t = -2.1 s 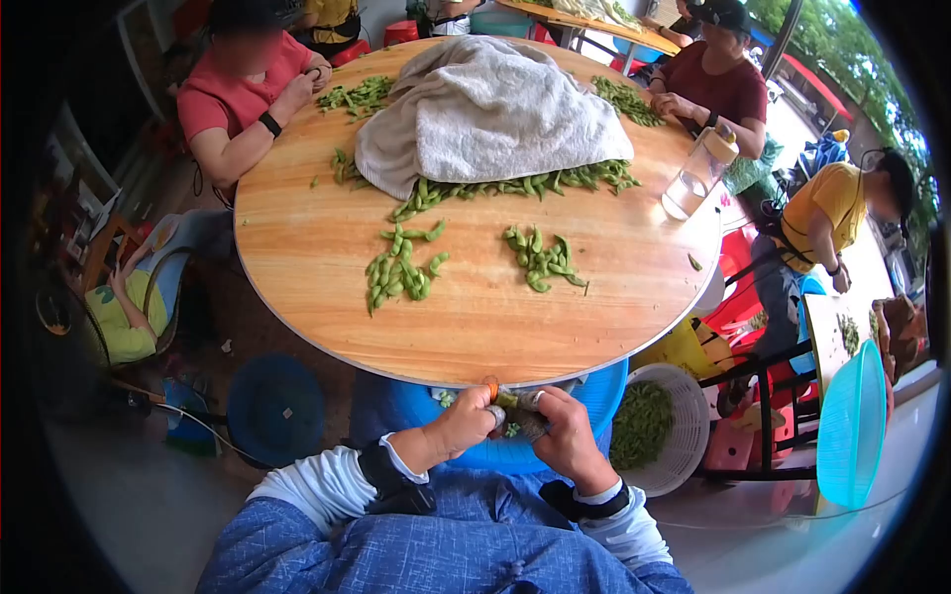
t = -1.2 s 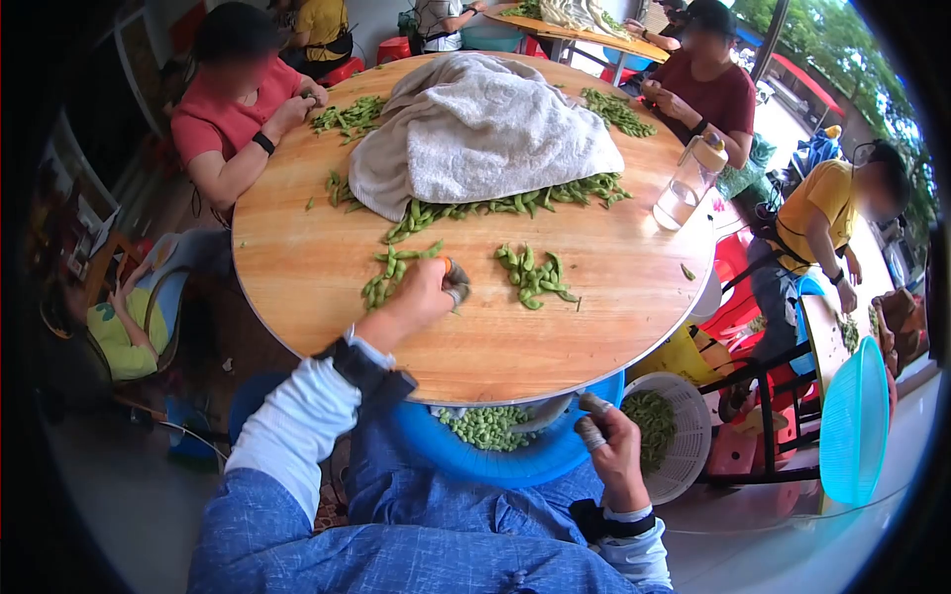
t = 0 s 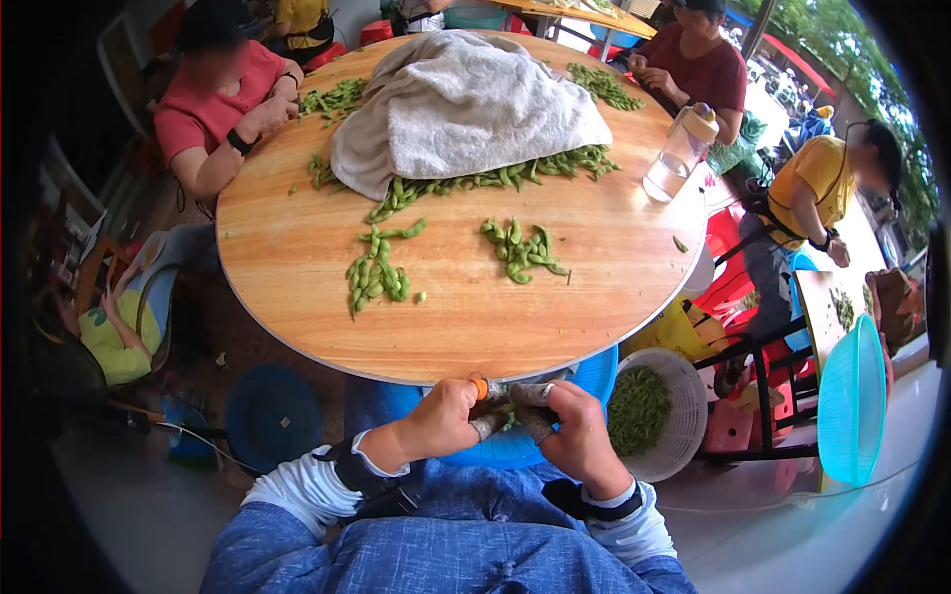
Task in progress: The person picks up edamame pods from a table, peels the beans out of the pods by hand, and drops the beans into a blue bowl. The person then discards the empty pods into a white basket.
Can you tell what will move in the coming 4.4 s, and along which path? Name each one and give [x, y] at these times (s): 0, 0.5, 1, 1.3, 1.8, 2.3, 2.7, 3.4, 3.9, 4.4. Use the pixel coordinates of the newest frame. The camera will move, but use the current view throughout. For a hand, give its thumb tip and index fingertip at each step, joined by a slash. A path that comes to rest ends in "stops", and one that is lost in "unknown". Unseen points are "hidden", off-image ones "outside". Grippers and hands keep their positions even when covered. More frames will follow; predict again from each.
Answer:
green edamame pod: [505, 404] [518, 399] [512, 397] [510, 394] [508, 397] [505, 395] [507, 395] [508, 398] [509, 409] [653, 425]
left hand: [508, 418]/[513, 401] [504, 417]/[497, 395] [501, 423]/[494, 397] [486, 413]/[491, 384] [492, 398]/[504, 406] [497, 404]/[502, 411] [510, 404]/[512, 395] [508, 407]/[519, 393] [506, 412]/[513, 399] [427, 300]/[417, 288]
right hand: [528, 414]/[526, 397] [536, 410]/[521, 408] [525, 403]/[515, 402] [520, 401]/[510, 388] [521, 408]/[510, 391] [522, 404]/[512, 390] [524, 405]/[521, 395] [520, 410]/[518, 401] [519, 415]/[519, 397] [661, 413]/[660, 405]

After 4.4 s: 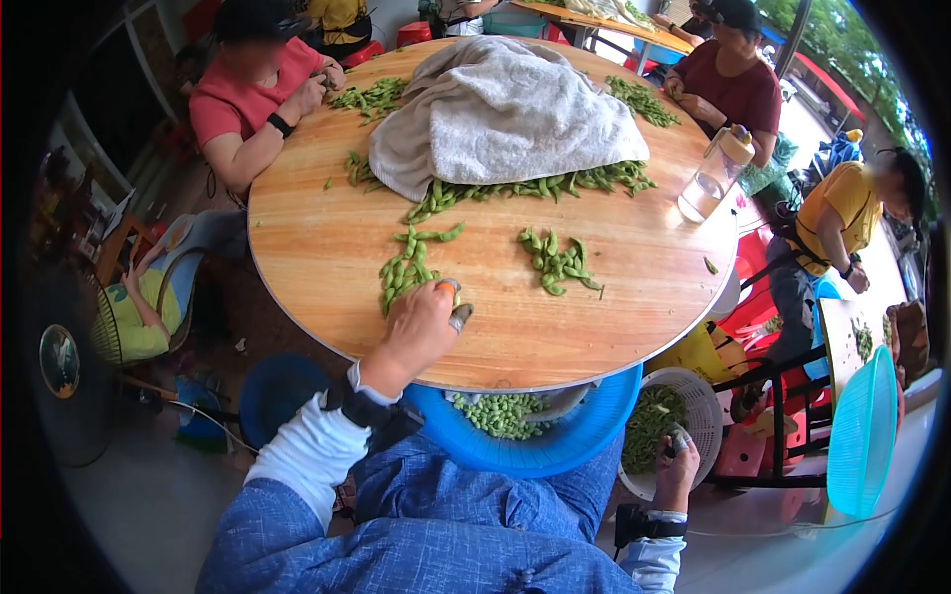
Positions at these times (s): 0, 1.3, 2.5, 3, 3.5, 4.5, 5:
left hand: [461, 305]/[452, 292] [449, 403]/[452, 385] [460, 415]/[459, 406] [523, 429]/[527, 427] [535, 434]/[536, 430] [194, 513]/[207, 508] [270, 357]/[281, 317]
right hand: [679, 433]/[679, 425] [577, 431]/[577, 430] [609, 415]/[606, 408] [645, 476]/[646, 474] [643, 447]/[644, 441] [586, 435]/[589, 424] [577, 400]/[579, 386]

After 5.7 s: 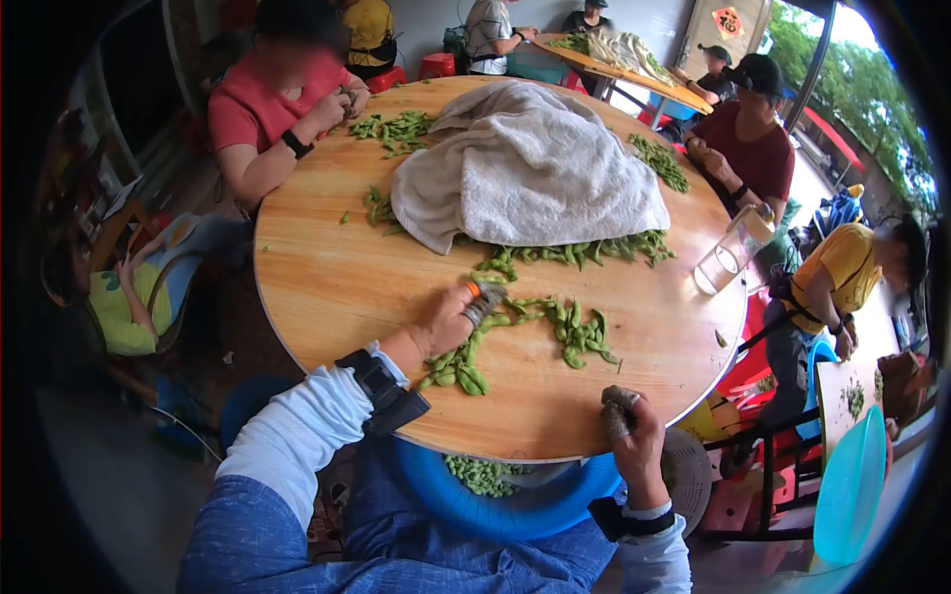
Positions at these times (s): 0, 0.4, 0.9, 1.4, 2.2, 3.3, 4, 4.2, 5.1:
green edamame pod: hidden [493, 277] [508, 273] [514, 302] [544, 478] [566, 469] [555, 472] [559, 472] [548, 479]
left hand: [485, 305]/[495, 298] [484, 281]/[491, 270] [492, 279]/[498, 279] [518, 318]/[523, 299] [531, 489]/[543, 474] [533, 484]/[533, 471] [522, 489]/[532, 473] [538, 483]/[542, 473] [546, 483]/[547, 489]
right hand: [610, 411]/[612, 397] [674, 455]/[685, 435] [639, 465]/[641, 456] [553, 446]/[567, 404] [571, 494]/[561, 466] [577, 488]/[564, 469] [559, 483]/[551, 471] [563, 487]/[555, 472] [550, 496]/[546, 482]

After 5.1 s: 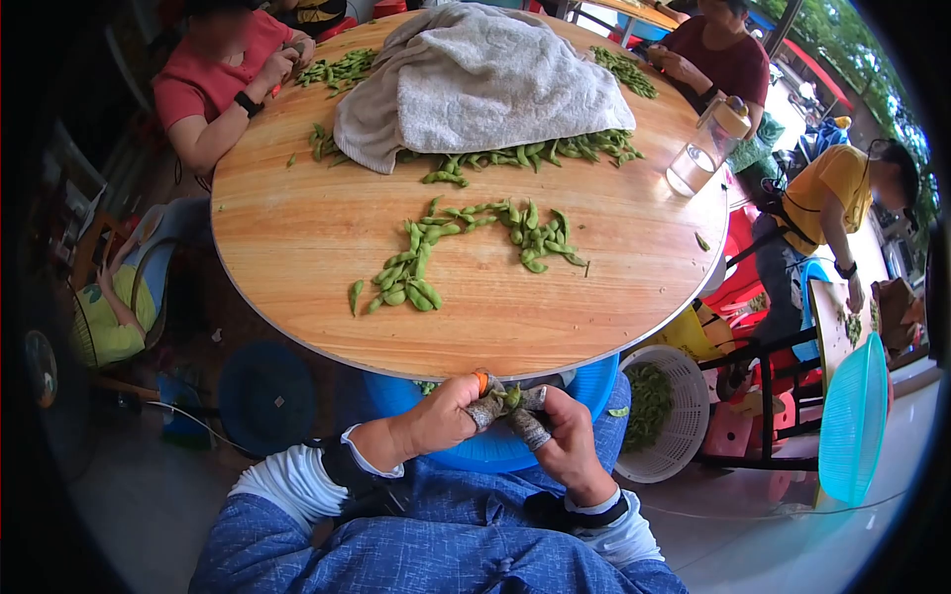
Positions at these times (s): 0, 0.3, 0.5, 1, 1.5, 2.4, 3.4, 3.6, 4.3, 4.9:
green edamame pod: [511, 398] [505, 401] [520, 400] [509, 403] [510, 414] [513, 403] [659, 432] [655, 433] hidden hidden
left hand: [508, 404]/[512, 411] [498, 410]/[514, 401] [502, 409]/[513, 379] [504, 415]/[511, 401] [507, 425]/[522, 410] [502, 420]/[505, 407] [460, 395]/[462, 387] [462, 391]/[462, 386] [491, 406]/[485, 408] [490, 429]/[511, 393]
right hand: [516, 418]/[510, 403] [512, 421]/[511, 405] [522, 420]/[517, 404] [527, 421]/[517, 397] [525, 424]/[512, 402] [523, 423]/[514, 405] [669, 418]/[670, 407] [664, 419]/[664, 409] [535, 439]/[537, 416] [604, 413]/[607, 403]

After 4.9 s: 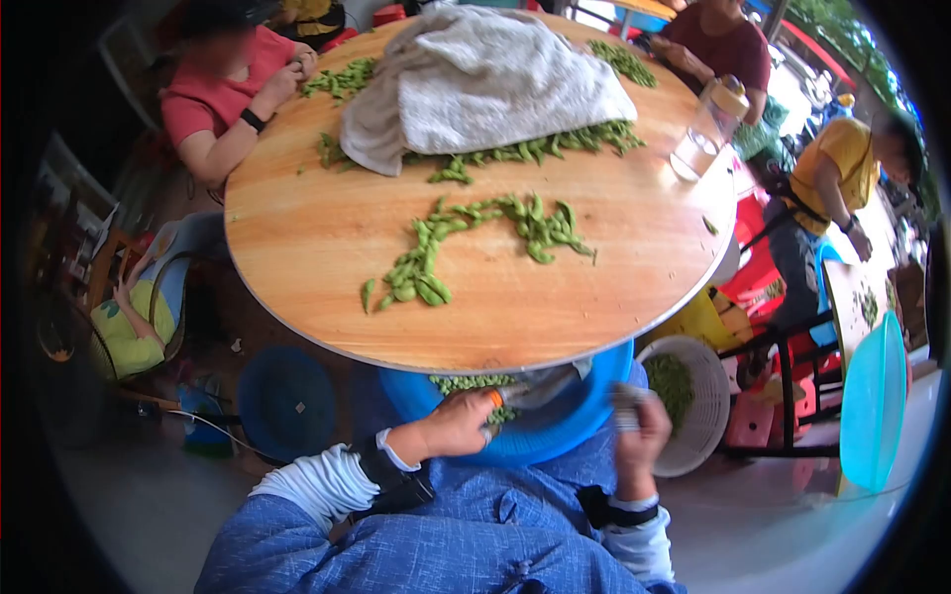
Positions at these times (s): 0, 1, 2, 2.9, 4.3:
green edamame pod: [473, 212] [489, 209] [533, 385] stops
left hand: [504, 422]/[524, 384] [483, 219]/[479, 209] [507, 404]/[518, 386] [492, 392]/[486, 386] [514, 400]/[520, 386]
right hand: [617, 401]/[620, 390] [611, 385]/[607, 369] [558, 386]/[547, 360] [554, 394]/[540, 387] [544, 401]/[528, 381]

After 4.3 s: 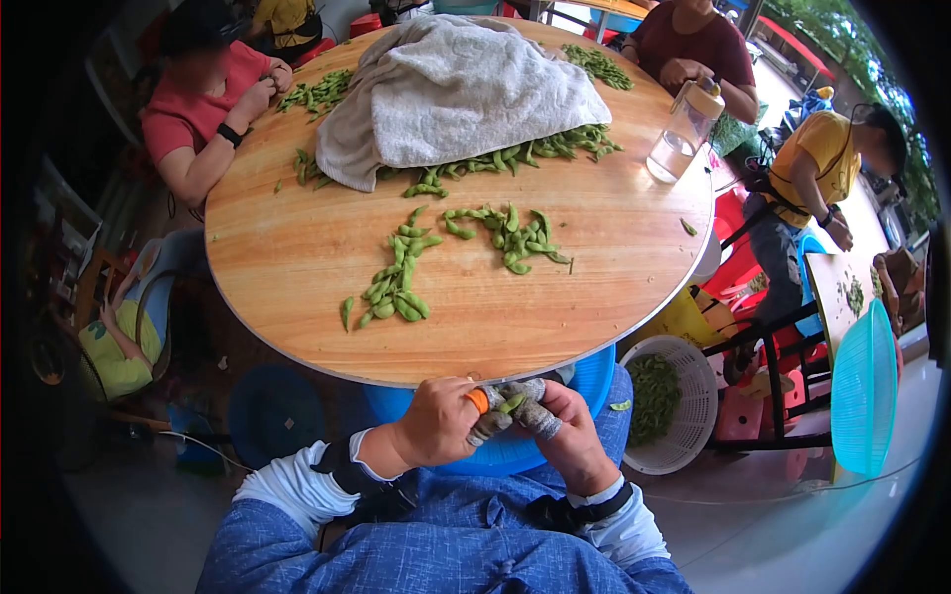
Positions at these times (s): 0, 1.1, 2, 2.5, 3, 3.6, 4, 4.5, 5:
green edamame pod: [511, 402] [507, 391] [501, 387] [511, 388] [515, 402] [672, 416] [648, 424] [639, 421] [638, 417]
left hand: [495, 413]/[500, 399] [499, 401]/[509, 404] [495, 390]/[508, 396] [506, 396]/[504, 381] [507, 408]/[520, 394] [475, 411]/[483, 401] [482, 405]/[485, 398] [503, 415]/[503, 414] [514, 414]/[514, 411]
right hand: [525, 413]/[508, 393] [519, 407]/[512, 391] [521, 413]/[514, 389] [520, 399]/[509, 388] [521, 414]/[517, 403] [682, 399]/[682, 389] [658, 411]/[655, 402] [646, 408]/[643, 400] [644, 404]/[641, 397]

